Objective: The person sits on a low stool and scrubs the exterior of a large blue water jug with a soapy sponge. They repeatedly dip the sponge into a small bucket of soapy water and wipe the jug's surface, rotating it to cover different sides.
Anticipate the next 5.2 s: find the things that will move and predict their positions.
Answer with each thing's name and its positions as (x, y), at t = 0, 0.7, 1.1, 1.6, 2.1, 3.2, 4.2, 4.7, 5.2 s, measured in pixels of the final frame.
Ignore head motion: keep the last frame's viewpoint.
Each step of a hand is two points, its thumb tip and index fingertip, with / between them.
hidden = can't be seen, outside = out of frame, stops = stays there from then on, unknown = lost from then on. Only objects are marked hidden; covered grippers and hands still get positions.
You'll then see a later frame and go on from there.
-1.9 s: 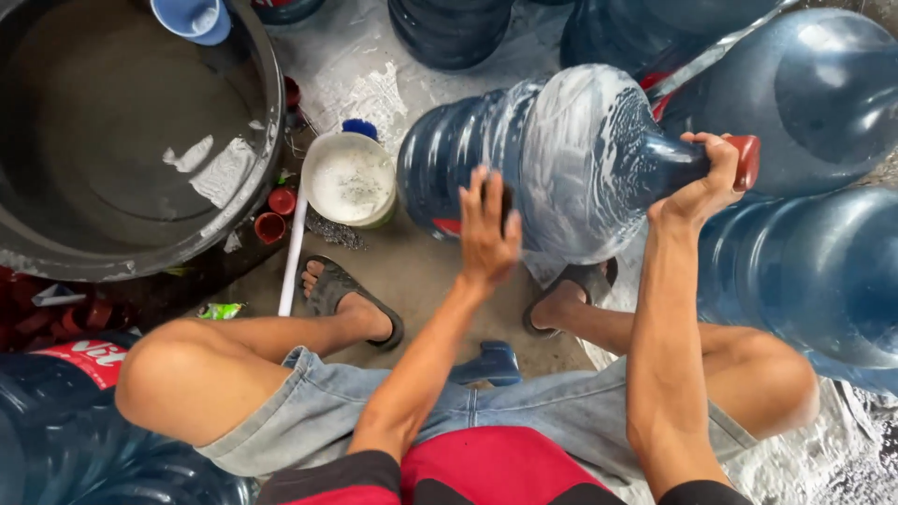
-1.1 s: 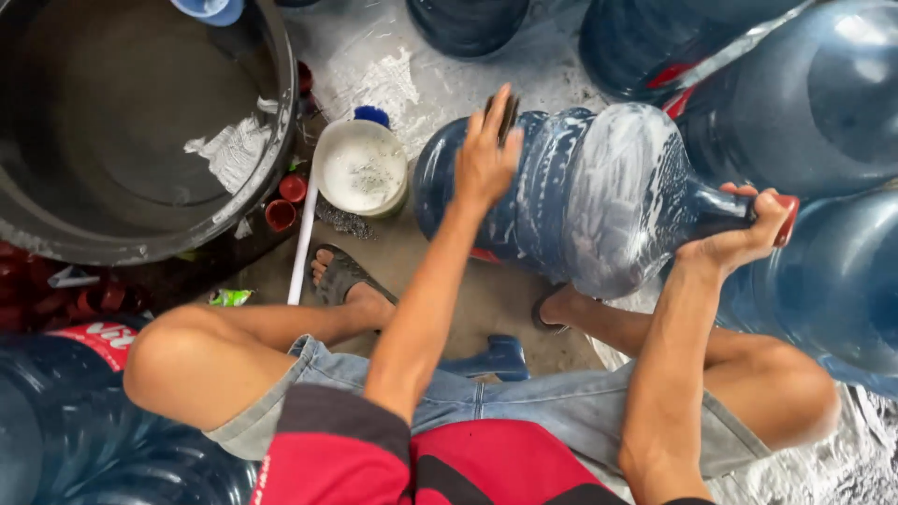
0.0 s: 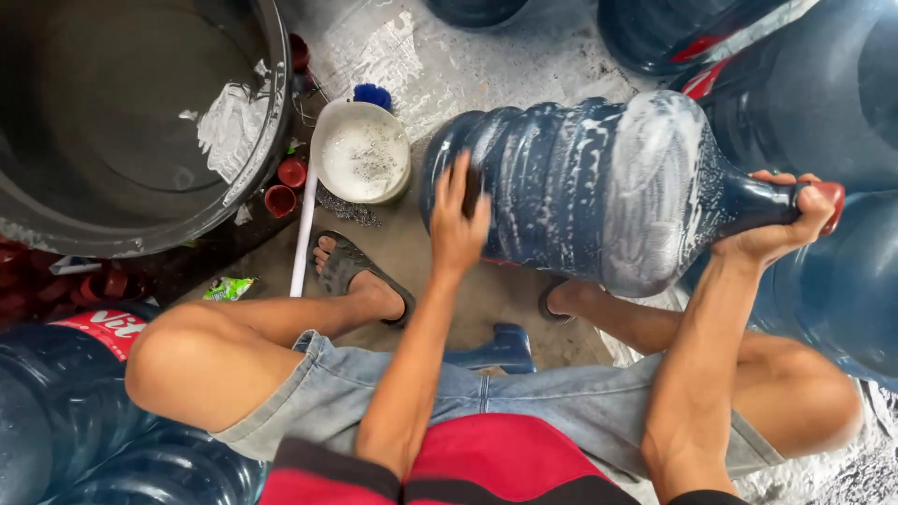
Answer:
large blue water jug with red cap: (600, 192) (605, 160) (598, 189) (594, 197) (593, 171) (582, 189) (579, 203) (574, 210) (578, 197)
dark scrubbing sponge: (470, 191) (451, 180) (441, 177) (438, 143) (553, 195) (472, 134) (542, 131) (571, 103) (487, 107)
left hand: (483, 192)/(462, 152) (467, 192)/(440, 164) (452, 181)/(430, 148) (473, 159)/(451, 129) (544, 194)/(529, 153) (489, 138)/(484, 104) (548, 134)/(537, 85) (574, 115)/(572, 80) (494, 123)/(493, 91)
right hand: (811, 190)/(801, 184) (818, 195)/(808, 199) (810, 212)/(801, 217) (795, 217)/(783, 238) (807, 183)/(787, 202) (782, 199)/(765, 204) (770, 208)/(780, 197) (763, 222)/(770, 208) (779, 198)/(784, 187)

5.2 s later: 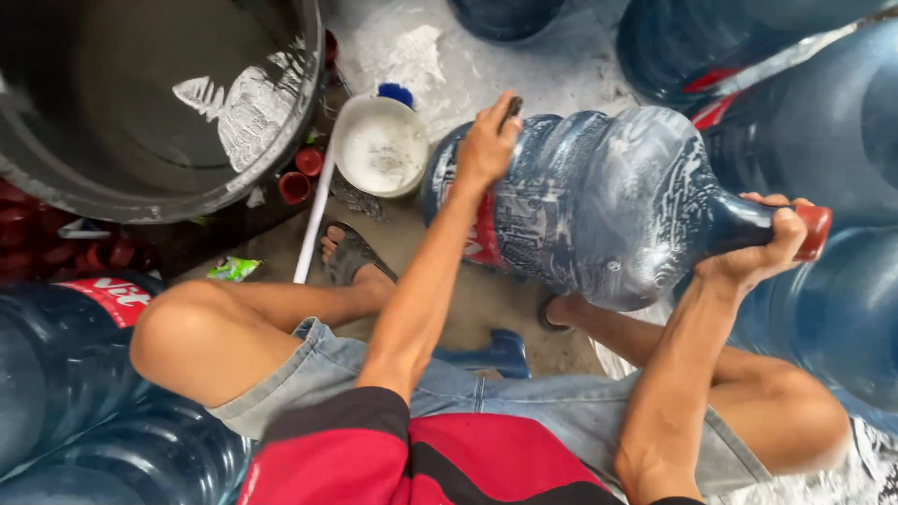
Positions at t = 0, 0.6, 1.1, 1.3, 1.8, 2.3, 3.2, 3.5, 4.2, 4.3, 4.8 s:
large blue water jug with red cap: (592, 205) (610, 199) (604, 192) (601, 190) (586, 212) (586, 193) (601, 206) (601, 202) (614, 204) (612, 205) (605, 210)
dark scrubbing sponge: (511, 112) (492, 165) (503, 178) (509, 182) (384, 143) (394, 146) (589, 106) (553, 196) (517, 169) (515, 249) (481, 228)
left hand: (517, 128)/(518, 98) (507, 160)/(496, 125) (517, 171)/(506, 133) (524, 179)/(513, 144) (396, 154)/(370, 136) (399, 136)/(404, 119) (592, 138)/(595, 75) (566, 187)/(553, 136) (531, 186)/(522, 138) (526, 241)/(516, 205) (495, 227)/(478, 189)
right hand: (787, 217)/(791, 208) (805, 220)/(790, 228) (800, 203)/(788, 217) (792, 215)/(781, 225) (790, 235)/(782, 252) (777, 226)/(780, 205) (783, 221)/(770, 222) (779, 221)/(769, 221) (799, 214)/(786, 216) (794, 220)/(787, 223) (788, 221)/(787, 223)

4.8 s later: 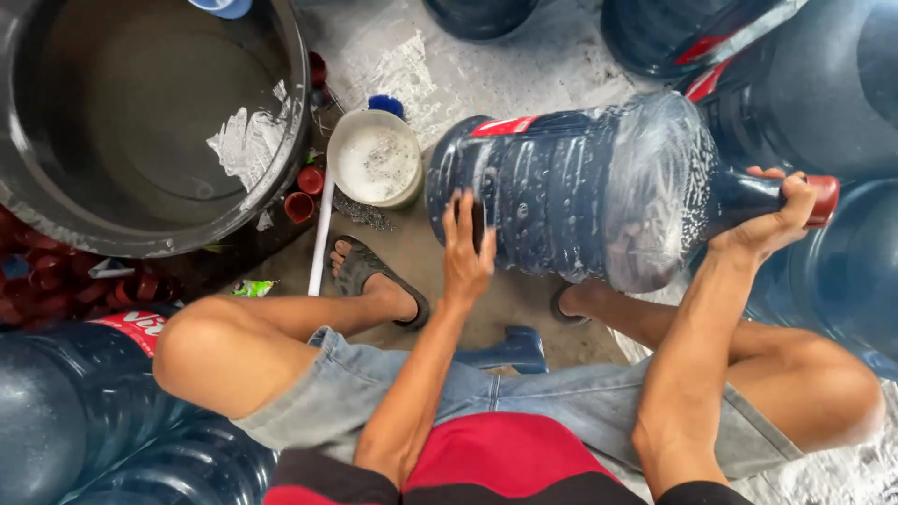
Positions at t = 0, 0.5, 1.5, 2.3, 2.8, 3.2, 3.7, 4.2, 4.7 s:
large blue water jug with red cap: (600, 194) (615, 196) (606, 221) (625, 188) (613, 182) (600, 197) (600, 204) (592, 210) (584, 193)
dark scrubbing sponge: (476, 224) (443, 201) (426, 199) (469, 246) (493, 253) (505, 154) (522, 173) (555, 174) (570, 188)
left hand: (490, 222)/(469, 186) (459, 199)/(433, 166) (447, 205)/(426, 176) (479, 241)/(449, 215) (504, 251)/(492, 216) (515, 179)/(502, 134) (535, 194)/(523, 144) (566, 190)/(552, 129) (579, 214)/(573, 161)
right hand: (790, 183)/(790, 185) (801, 189)/(797, 192) (792, 204)/(790, 186) (798, 185)/(791, 192) (790, 174)/(785, 179) (781, 185)/(778, 189) (781, 201)/(777, 204) (771, 190)/(778, 190) (766, 184)/(769, 188)

